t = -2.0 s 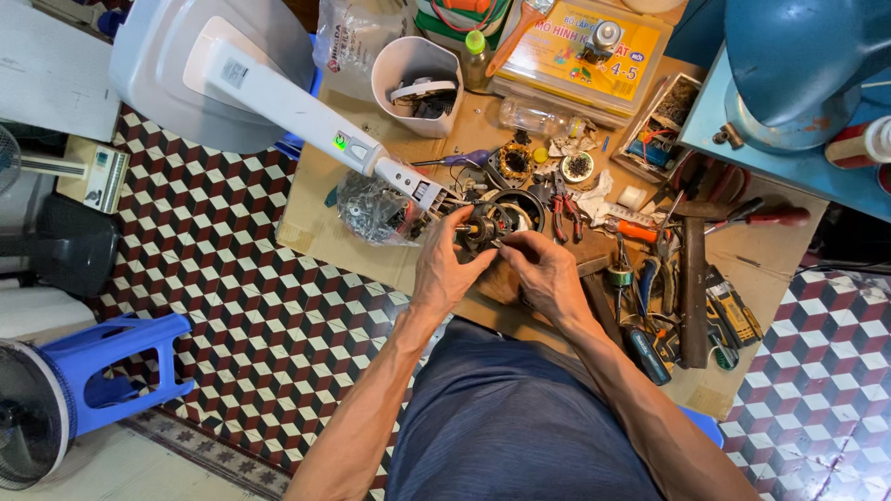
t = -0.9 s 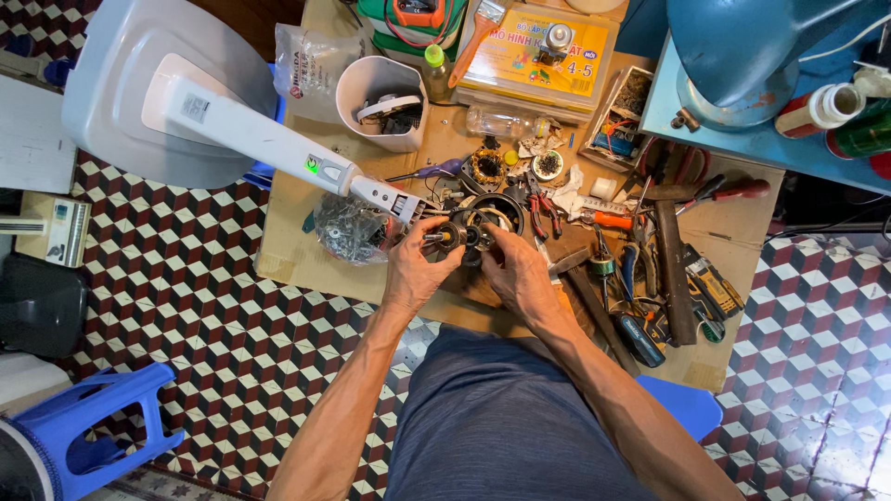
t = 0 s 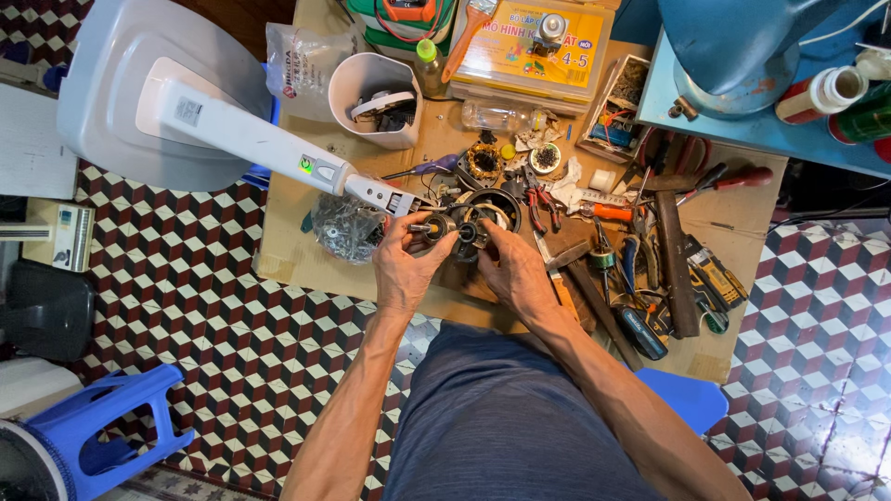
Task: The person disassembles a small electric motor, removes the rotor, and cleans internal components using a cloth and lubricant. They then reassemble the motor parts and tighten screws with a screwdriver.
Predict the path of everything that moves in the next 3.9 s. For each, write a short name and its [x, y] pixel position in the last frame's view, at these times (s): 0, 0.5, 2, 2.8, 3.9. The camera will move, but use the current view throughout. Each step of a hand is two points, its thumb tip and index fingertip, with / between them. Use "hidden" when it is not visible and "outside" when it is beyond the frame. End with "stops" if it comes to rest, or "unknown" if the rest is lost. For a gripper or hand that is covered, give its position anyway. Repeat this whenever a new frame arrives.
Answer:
metal motor rotor with shaft: [434, 228] [432, 227] [512, 189] [613, 132] [607, 137]
left hand: [451, 238]/[432, 214] [448, 236]/[429, 213] [502, 199]/[502, 180] [609, 139]/[611, 112] [602, 134]/[604, 117]
right hand: [482, 257]/[482, 218] [482, 259]/[483, 218] [571, 225]/[565, 220] [647, 149]/[637, 139] [638, 150]/[629, 145]

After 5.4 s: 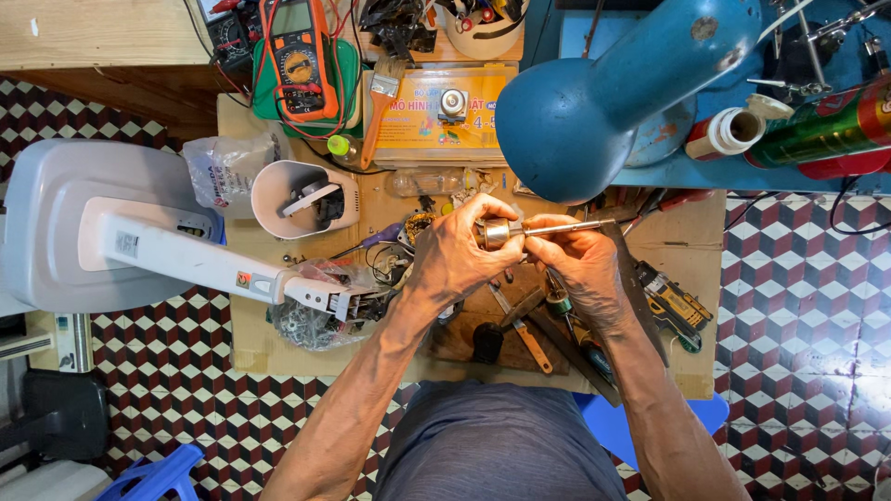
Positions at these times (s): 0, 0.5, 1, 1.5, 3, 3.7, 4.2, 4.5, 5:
metal motor rotor with shaft: [497, 232] [496, 238] [490, 234] [479, 226] [478, 221] [485, 220] [486, 238] [490, 243] [510, 246]
small thin washer: hidden hidden hidden hidden hidden [520, 209] [629, 181] stops
left hand: [521, 240]/[511, 216] [521, 243]/[505, 216] [515, 238]/[498, 216] [507, 224]/[479, 204] [502, 218]/[480, 203] [511, 219]/[486, 201] [508, 234]/[491, 219] [511, 240]/[494, 223] [534, 253]/[519, 224]
right hand: [535, 243]/[530, 226] [534, 245]/[523, 232] [542, 250]/[535, 242] [542, 229]/[528, 220] [527, 217]/[521, 213] [533, 216]/[529, 210] [636, 179]/[635, 175] [635, 172]/[633, 171] [623, 247]/[631, 222]

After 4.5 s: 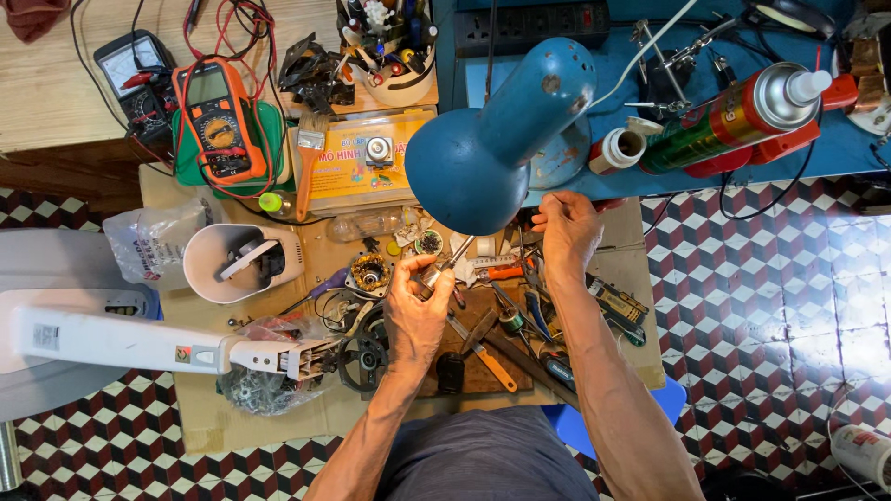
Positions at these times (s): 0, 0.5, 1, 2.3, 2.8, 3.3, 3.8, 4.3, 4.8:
metal motor rotor with shaft: [429, 278] [445, 279] [448, 302] [443, 303] [443, 304] [436, 302] [427, 298] [425, 302] [418, 291]
left hand: [448, 273]/[430, 259] [468, 283]/[451, 258] [466, 306]/[453, 283] [460, 308]/[447, 286] [458, 307]/[447, 285] [452, 305]/[440, 287] [444, 308]/[435, 287] [443, 313]/[439, 291] [439, 300]/[433, 280]
right hand: [550, 195]/[549, 195] [543, 266]/[546, 243] [478, 308]/[473, 289] [476, 304]/[471, 287] [476, 303]/[476, 289] [483, 304]/[478, 285] [496, 303]/[486, 291] [498, 312]/[493, 299] [512, 292]/[509, 273]

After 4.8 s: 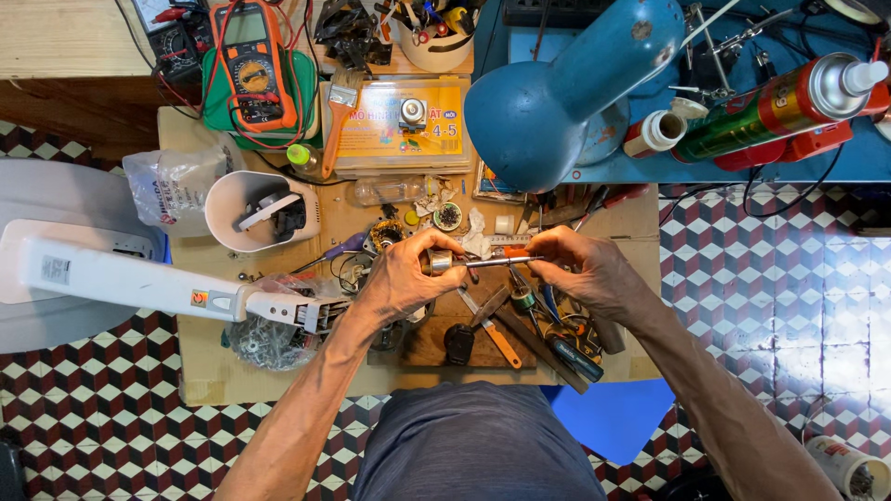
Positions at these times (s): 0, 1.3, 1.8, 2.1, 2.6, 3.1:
metal motor rotor with shaft: [440, 262] [476, 261] [435, 265] [407, 272] [430, 284] [443, 278]
small thin washer: [537, 257] [600, 174] stops
small thin washer: hidden [531, 255] [554, 241] [540, 237] [527, 235] [615, 171]
left hand: [462, 271]/[457, 251] [497, 266]/[488, 244] [455, 270]/[444, 250] [432, 270]/[421, 256] [452, 285]/[441, 270] [467, 280]/[455, 263]
right hand: [535, 269]/[533, 251] [541, 255]/[529, 254] [568, 244]/[559, 234] [554, 238]/[538, 226] [537, 235]/[530, 237] [617, 169]/[617, 172]

